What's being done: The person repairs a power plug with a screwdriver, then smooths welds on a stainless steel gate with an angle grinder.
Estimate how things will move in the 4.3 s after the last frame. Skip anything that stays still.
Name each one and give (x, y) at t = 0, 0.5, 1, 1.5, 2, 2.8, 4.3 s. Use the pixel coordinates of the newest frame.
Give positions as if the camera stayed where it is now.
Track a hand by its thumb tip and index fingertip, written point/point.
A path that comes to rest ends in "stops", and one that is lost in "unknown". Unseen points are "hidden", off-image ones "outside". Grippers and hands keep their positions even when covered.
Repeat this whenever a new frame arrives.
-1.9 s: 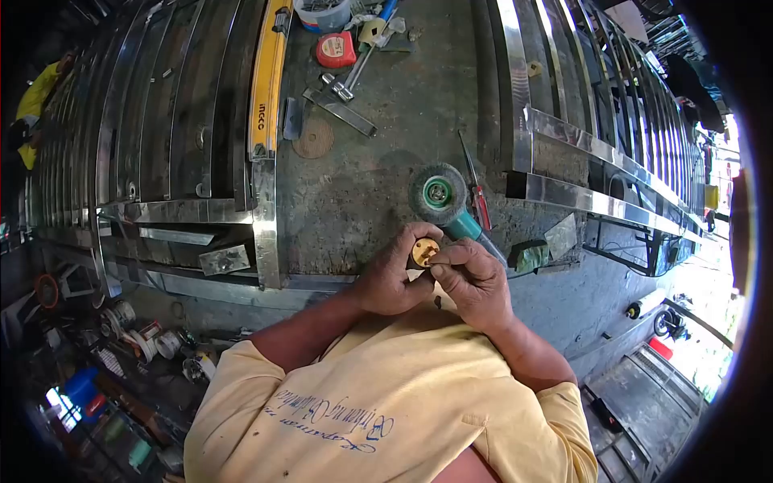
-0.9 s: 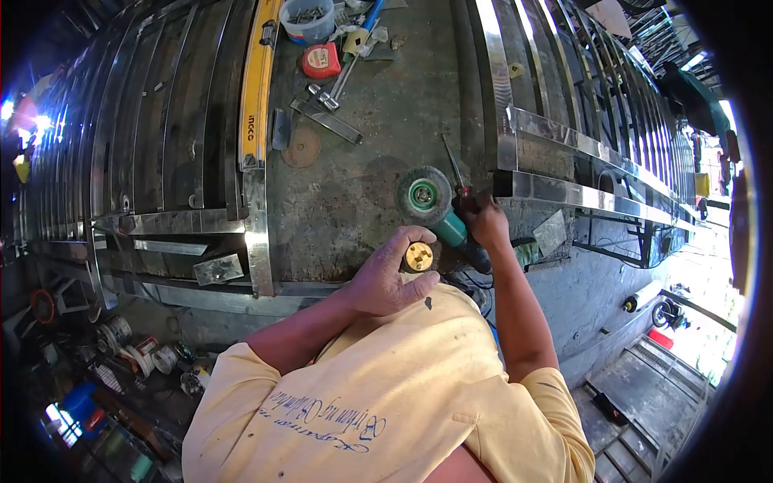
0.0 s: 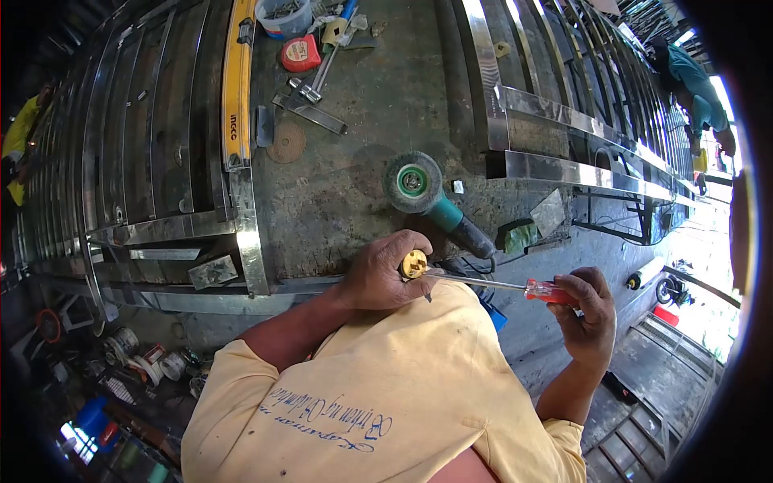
black and yellow power plug: (413, 263) (413, 264) (421, 274) stops
red-handled screwdriver: (517, 287) (509, 287) (513, 301) (509, 314) (517, 298) (510, 298) (503, 295)
left hand: (434, 280)/(426, 251) (434, 278)/(425, 249) (435, 287)/(429, 260) (434, 297)/(430, 268) (434, 293)/(430, 267) (431, 294)/(428, 268) (429, 292)/(424, 267)
right hand: (548, 303)/(559, 277) (541, 303)/(552, 277) (545, 319)/(552, 296) (537, 342)/(565, 302) (566, 299)/(577, 282) (556, 306)/(568, 287) (557, 302)/(567, 287)

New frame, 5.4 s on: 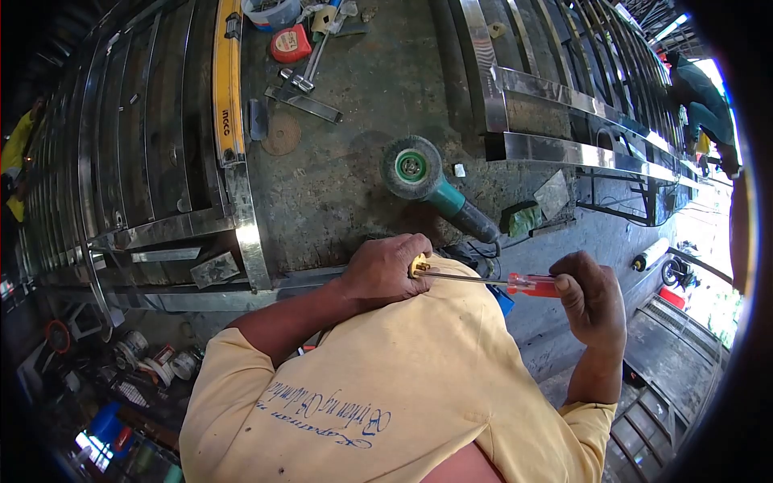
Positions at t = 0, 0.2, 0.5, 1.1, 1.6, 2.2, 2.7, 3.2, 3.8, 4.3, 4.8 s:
black and yellow power plug: (421, 266) (421, 265) (421, 265) (415, 266) (419, 271) (418, 264) (416, 261) (417, 262) (417, 261) (430, 280) (438, 277)
red-handled screwdriver: (501, 283) (507, 282) (508, 279) (490, 275) (492, 284) (503, 284) (499, 276) (503, 270) (440, 158) stops
right hand: (549, 292)/(558, 280) (561, 294)/(567, 278) (561, 283)/(566, 270) (551, 294)/(556, 270) (555, 293)/(559, 281) (558, 290)/(566, 275) (549, 292)/(563, 266) (560, 267)/(562, 257) (460, 225)/(472, 211) (432, 287)/(445, 277) (442, 289)/(453, 280)

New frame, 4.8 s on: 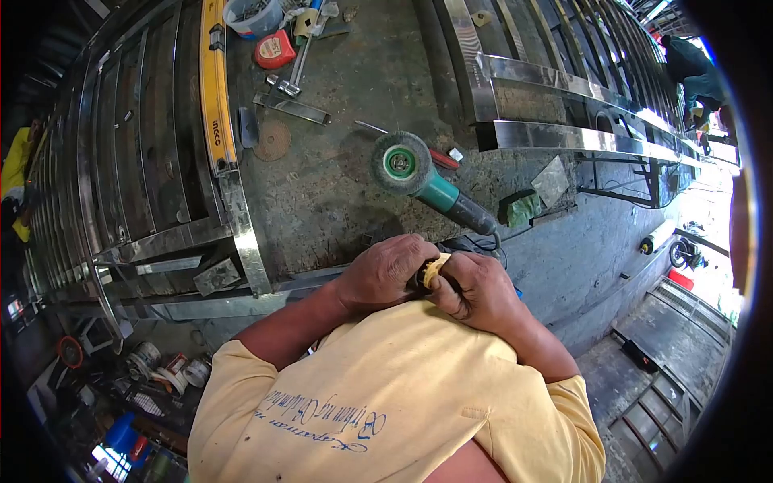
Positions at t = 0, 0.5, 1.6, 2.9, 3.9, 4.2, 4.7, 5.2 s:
black and yellow power plug: (430, 273) (429, 281) (421, 270) (425, 269) (482, 286) (476, 294) (485, 302) (479, 300)
left hand: (434, 292)/(437, 257) (431, 284)/(435, 260) (431, 293)/(433, 253) (436, 297)/(435, 251) (473, 310)/(482, 276) (463, 314)/(475, 282) (471, 315)/(497, 281) (462, 317)/(484, 287)
right hand: (434, 285)/(445, 276) (436, 293)/(451, 285) (428, 280)/(441, 270) (439, 274)/(454, 271) (500, 290)/(496, 291) (497, 300)/(494, 298) (498, 315)/(497, 306) (498, 309)/(490, 306)

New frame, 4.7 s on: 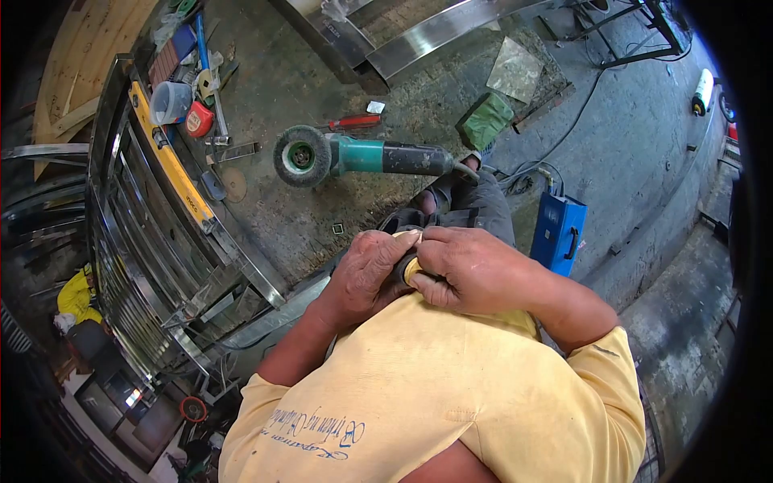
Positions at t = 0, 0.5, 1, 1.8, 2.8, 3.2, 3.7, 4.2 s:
black and yellow power plug: (409, 269) (412, 266) (399, 247) (367, 242) (384, 250) (431, 321) (453, 332) (517, 293)
left hand: (414, 285)/(417, 239) (412, 287)/(412, 248) (405, 275)/(401, 231) (381, 265)/(377, 221) (393, 274)/(380, 221) (441, 335)/(422, 293) (457, 353)/(448, 304) (502, 315)/(521, 261)
right hand: (417, 285)/(431, 269) (428, 274)/(434, 269) (411, 252)/(423, 253) (376, 255)/(374, 235) (387, 274)/(388, 232) (447, 347)/(435, 309) (467, 357)/(471, 322) (520, 321)/(539, 282)

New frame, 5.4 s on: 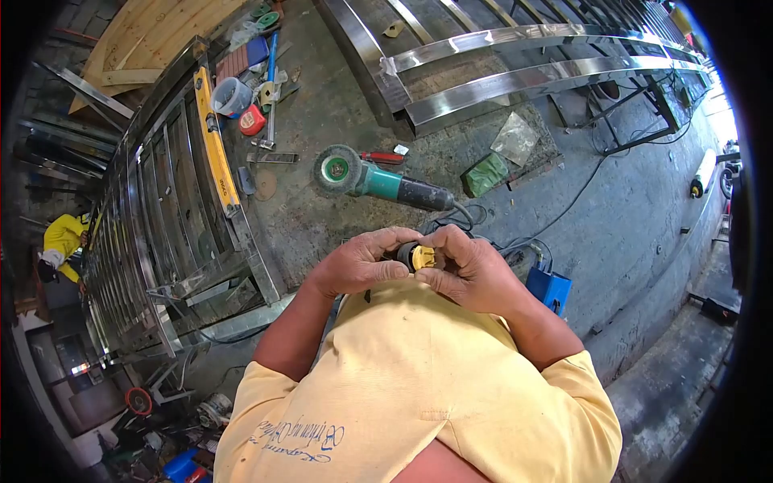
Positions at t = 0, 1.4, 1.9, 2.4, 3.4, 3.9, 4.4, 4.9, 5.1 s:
black and yellow power plug: (418, 257) (455, 265) (448, 273) (438, 250) (418, 284) (409, 293) (416, 290) (395, 250) (383, 252)
left hand: (405, 276)/(422, 237) (446, 286)/(455, 254) (440, 295)/(446, 230) (427, 266)/(406, 205) (408, 299)/(415, 254) (397, 300)/(407, 262) (404, 293)/(414, 266) (405, 268)/(388, 226) (386, 270)/(368, 229)
right hand: (423, 274)/(434, 252) (457, 288)/(461, 243) (444, 302)/(439, 250) (430, 280)/(445, 236) (425, 311)/(448, 291) (420, 314)/(432, 295) (425, 305)/(451, 293) (408, 253)/(413, 263) (393, 253)/(402, 270)

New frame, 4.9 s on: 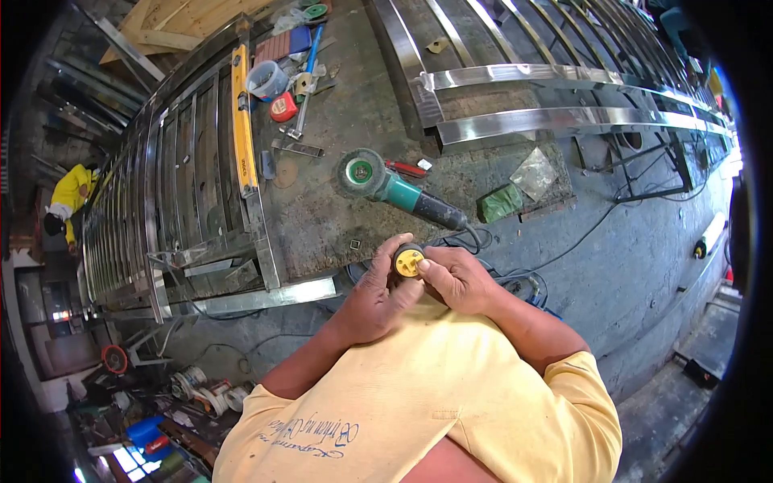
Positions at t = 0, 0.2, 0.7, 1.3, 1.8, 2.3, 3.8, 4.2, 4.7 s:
black and yellow power plug: (408, 261) (396, 261) (369, 261) (381, 271) (377, 272) (365, 245) (342, 251) stops
red-handled screwdriver: (391, 164) (391, 164) (391, 164) (391, 164) (391, 164) (391, 164) (453, 179) (378, 247) (355, 238)
left hand: (415, 280)/(406, 237) (396, 278)/(387, 237) (378, 282)/(365, 268) (384, 286)/(371, 274) (379, 282)/(363, 274) (360, 250)/(358, 223) (343, 261)/(355, 238) (342, 264)/(354, 245) (343, 263)/(356, 245)
right hand: (421, 266)/(422, 276) (406, 263)/(411, 280) (384, 267)/(389, 286) (387, 292)/(383, 235) (379, 309)/(371, 246) (366, 281)/(362, 223) (487, 175)/(497, 121) (384, 326)/(437, 163) (333, 287)/(384, 157)

